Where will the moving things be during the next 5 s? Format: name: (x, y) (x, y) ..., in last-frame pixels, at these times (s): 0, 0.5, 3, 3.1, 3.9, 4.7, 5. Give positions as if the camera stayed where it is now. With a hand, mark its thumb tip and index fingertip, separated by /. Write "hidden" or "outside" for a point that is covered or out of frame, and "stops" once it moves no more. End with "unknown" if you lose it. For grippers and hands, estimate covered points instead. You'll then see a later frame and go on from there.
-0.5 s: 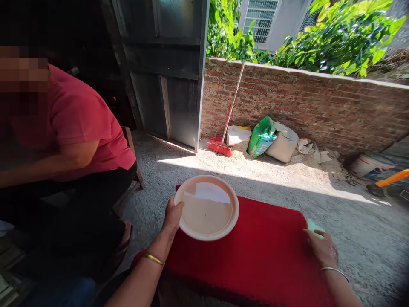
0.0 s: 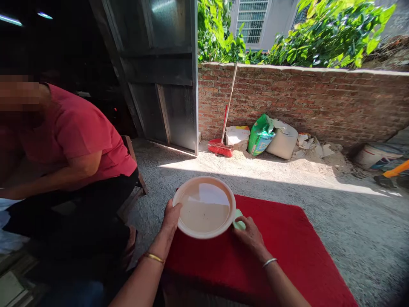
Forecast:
light green scrub brush: (238, 220) (311, 231) hidden hidden (312, 279) (316, 298) (269, 299)
right hand: (237, 227)/(239, 221) (294, 225)/(300, 228) unknown

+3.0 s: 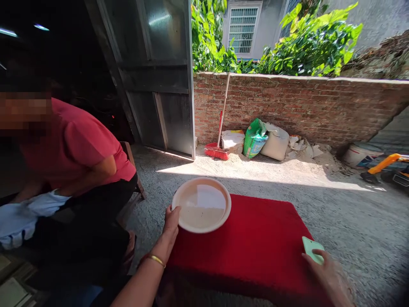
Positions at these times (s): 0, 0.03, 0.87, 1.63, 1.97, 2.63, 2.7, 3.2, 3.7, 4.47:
light green scrub brush: hidden hidden (300, 265) (304, 282) (262, 285) (260, 290) (259, 291) (241, 242) (253, 250) (289, 235)

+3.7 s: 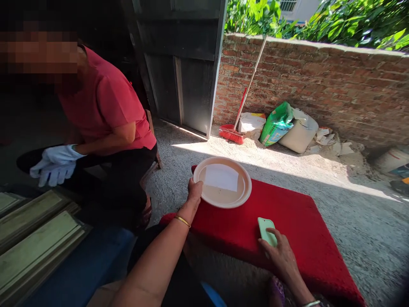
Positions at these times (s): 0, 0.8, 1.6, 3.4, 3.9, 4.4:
light green scrub brush: (267, 232) (306, 227) (273, 198) (296, 191) (251, 190) hidden
right hand: (260, 237)/(263, 231) (290, 220)/(296, 223) (266, 201)/(267, 200) (288, 192)/(291, 193) (249, 196)/(251, 191) unknown

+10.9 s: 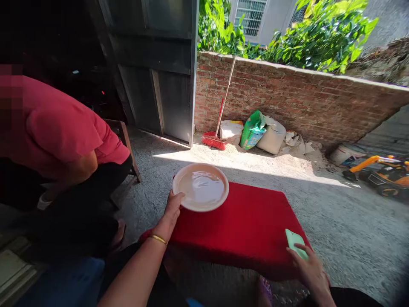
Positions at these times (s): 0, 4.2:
light green scrub brush: (296, 243) (248, 181)
right hand: (290, 247)/(294, 247) (245, 183)/(247, 184)

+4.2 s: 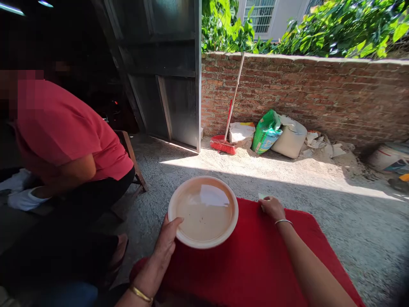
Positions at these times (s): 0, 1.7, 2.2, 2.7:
light green scrub brush: (263, 198) (268, 227) (245, 207) (334, 245)
right hand: (260, 201)/(262, 201) (266, 235)/(268, 230) (239, 217)/(241, 212) (313, 238)/(320, 242)

